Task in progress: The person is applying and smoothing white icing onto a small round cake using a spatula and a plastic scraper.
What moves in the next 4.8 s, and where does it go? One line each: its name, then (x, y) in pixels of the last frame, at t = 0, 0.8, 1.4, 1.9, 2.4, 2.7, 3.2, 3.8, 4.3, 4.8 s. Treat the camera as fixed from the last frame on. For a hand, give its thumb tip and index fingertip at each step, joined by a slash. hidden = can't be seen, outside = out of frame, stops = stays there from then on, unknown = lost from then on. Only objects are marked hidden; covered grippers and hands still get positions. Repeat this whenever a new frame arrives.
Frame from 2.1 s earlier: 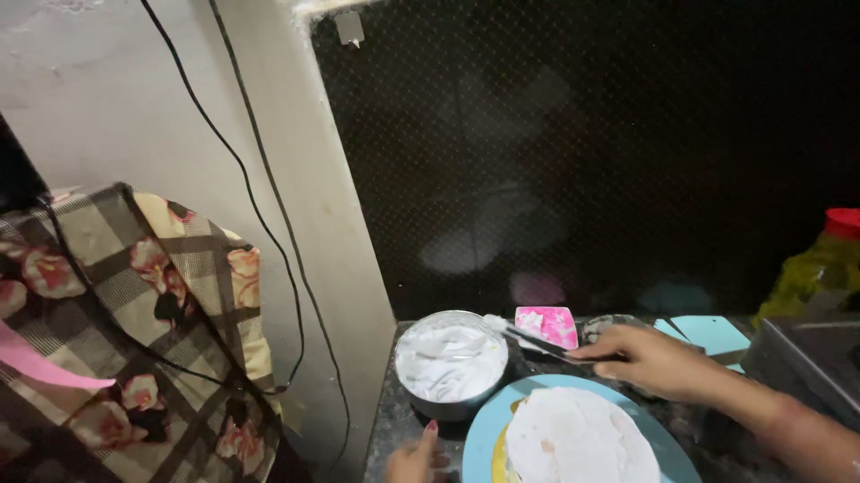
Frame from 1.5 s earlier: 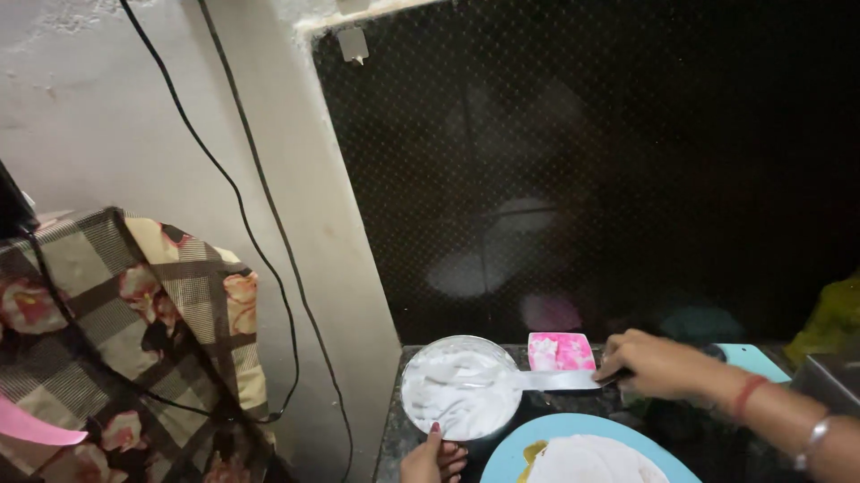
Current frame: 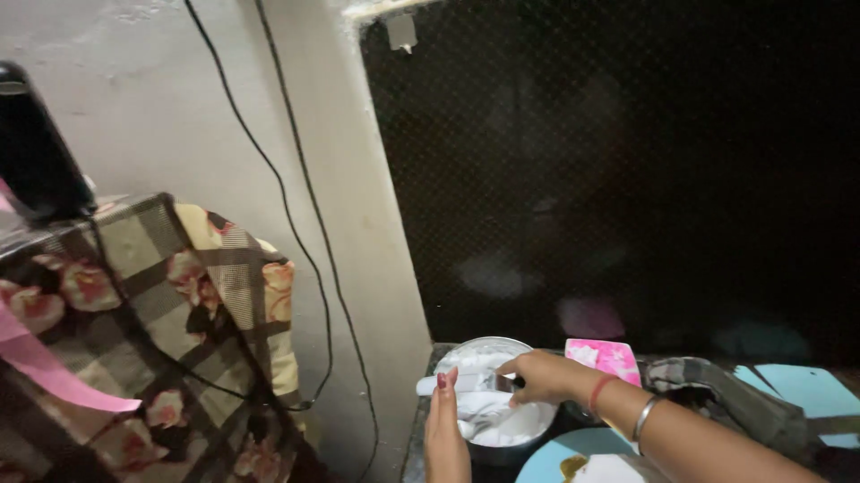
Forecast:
black-handled metal icing spatula: (490, 382) (521, 360) stops
light blue plastic scraper: (813, 392) (813, 392) (813, 392) (813, 392) (771, 360) (767, 361) (771, 293) outside hidden outside
round blue cake turntable: (578, 467) (578, 467) (578, 467) (578, 467) (578, 467) (578, 467) (578, 467) (578, 467) (578, 467) outside
left hand: (437, 379)/(454, 370) (693, 275)/(692, 305) (718, 267)/(716, 300) (719, 268)/(715, 303) (686, 272)/(686, 304) (674, 278)/(674, 310) (621, 295)/(638, 323) outside/(784, 286) (638, 334)/(590, 294) (513, 460)/(508, 450)
right hand: (516, 406)/(499, 372) (770, 372)/(784, 359) (772, 376)/(795, 373) (795, 395)/(807, 393) (789, 397)/(795, 403) (804, 389)/(805, 390) (771, 302)/(773, 290) (734, 329)/(724, 303) (807, 428)/(808, 400) (807, 457)/(828, 433)

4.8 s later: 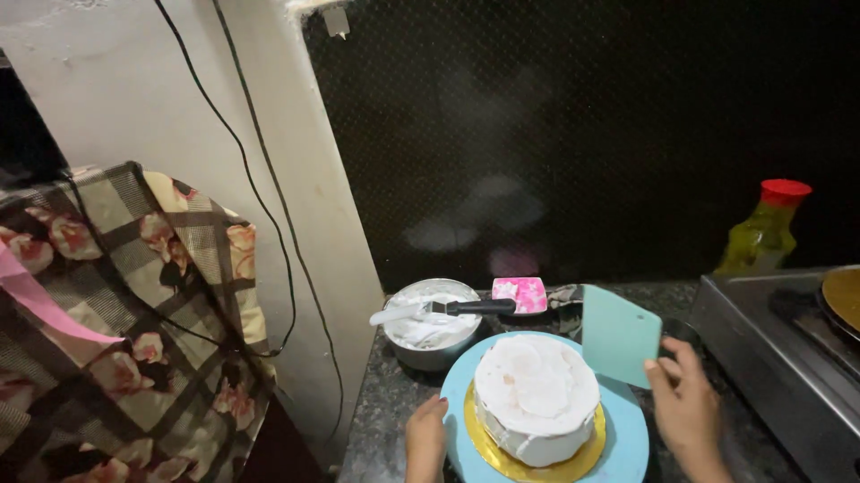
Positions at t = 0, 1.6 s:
light blue plastic scraper: (619, 337) (624, 401)
left hand: (442, 402)/(440, 396) (480, 458)/(477, 465)
right hand: (649, 363)/(668, 344) (643, 447)/(656, 419)

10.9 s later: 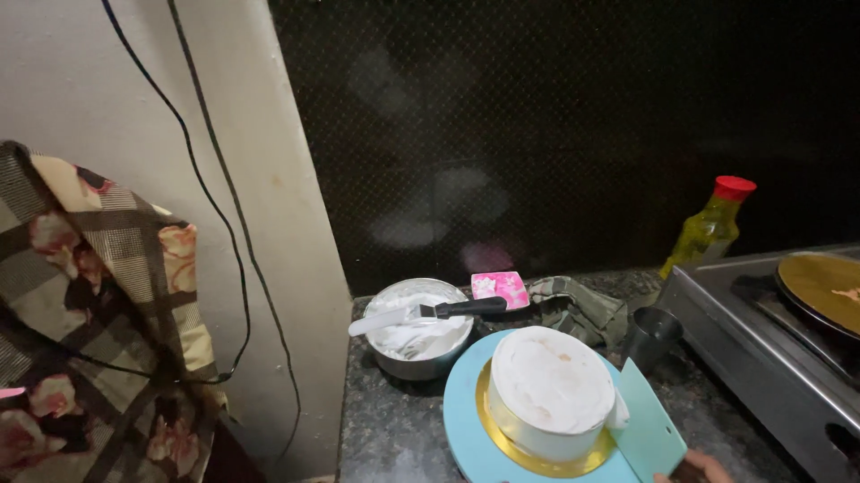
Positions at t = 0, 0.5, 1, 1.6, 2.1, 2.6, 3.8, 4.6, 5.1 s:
black-handled metal icing spatula: (427, 313) (427, 313) (427, 313) (427, 313) (428, 322) (434, 302) (474, 314) (527, 274) (503, 309)
light blue plastic scraper: (648, 424) (644, 418) (717, 400) (532, 360) (416, 375) (352, 384) (367, 341) (393, 327) (370, 326)
right hand: (657, 466)/(673, 447) (654, 458)/(666, 440) (734, 450)/(747, 426) (551, 318)/(532, 304) (456, 306)/(447, 287) (452, 300)/(450, 282) (508, 316)/(478, 302) (539, 268)/(531, 263) (514, 293)/(511, 300)

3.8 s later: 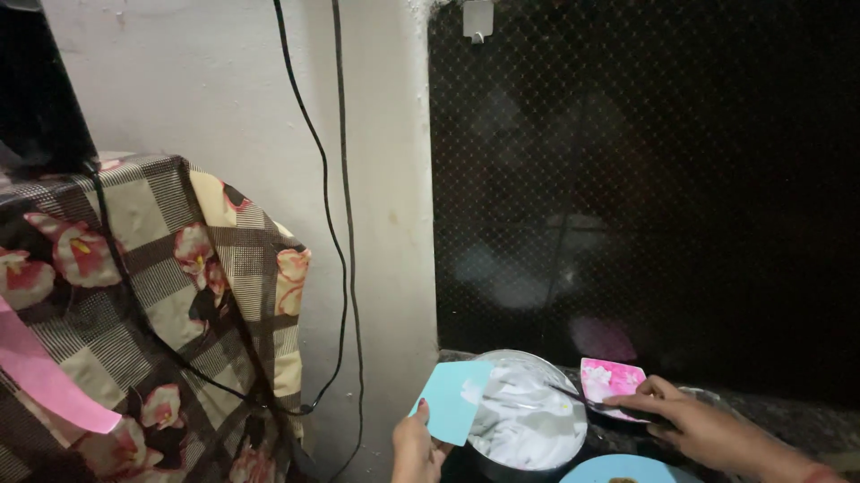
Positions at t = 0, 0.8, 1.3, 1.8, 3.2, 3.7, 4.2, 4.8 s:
black-handled metal icing spatula: (571, 393) (651, 367) (612, 402) (566, 401) (625, 449) (622, 456) (628, 467) (637, 456)
light blue plastic scraper: (453, 400) (491, 403) (463, 391) (447, 387) outside outside outside outside
round blue cake turntable: (625, 474) (625, 474) (625, 474) (625, 474) (625, 474) (625, 474) outside outside
left hand: (421, 401)/(435, 398) (452, 390)/(464, 390) (434, 389)/(443, 385) (419, 404)/(441, 391) outside outside outside outside
right hand: (640, 438)/(599, 404) (701, 394)/(684, 378) (661, 419)/(651, 421) (565, 394)/(566, 394) (661, 477)/(645, 477) outside outside outside

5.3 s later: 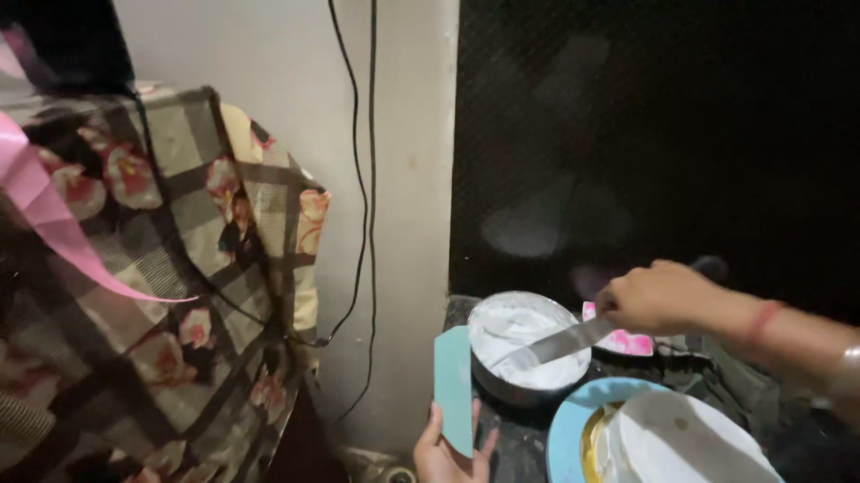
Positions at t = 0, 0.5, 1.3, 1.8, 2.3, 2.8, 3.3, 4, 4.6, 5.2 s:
black-handled metal icing spatula: (598, 326) (564, 335) (669, 374) (663, 415) (659, 427) (653, 424) (645, 303) (569, 326) (599, 342) (724, 373)
light blue plastic scraper: (453, 389) (465, 330) (511, 448) (515, 449) (520, 430) (525, 414) (458, 369) (465, 354) (458, 382) (506, 437)
round blue cake turntable: (658, 453) (658, 453) (658, 453) (658, 453) outside outside (666, 470) stops
white iced cake on gold board: (685, 444) (685, 444) (685, 444) (685, 444) outside outside (682, 463) stops
left hand: (432, 406)/(447, 393) (440, 341)/(462, 326) (465, 433)/(494, 423) (490, 454)/(519, 438) (496, 438)/(522, 424) (499, 421)/(524, 411) (436, 380)/(453, 369) (443, 358)/(463, 348) (436, 393)/(459, 387) (480, 444)/(507, 430)
right hand: (606, 319)/(601, 313) (574, 329)/(571, 340) (691, 371)/(655, 371) (694, 462)/(701, 429) (693, 467)/(701, 439) (695, 461)/(705, 424) (675, 301)/(672, 301) (577, 321)/(570, 321) (615, 335)/(614, 353) (789, 402)/(703, 396)

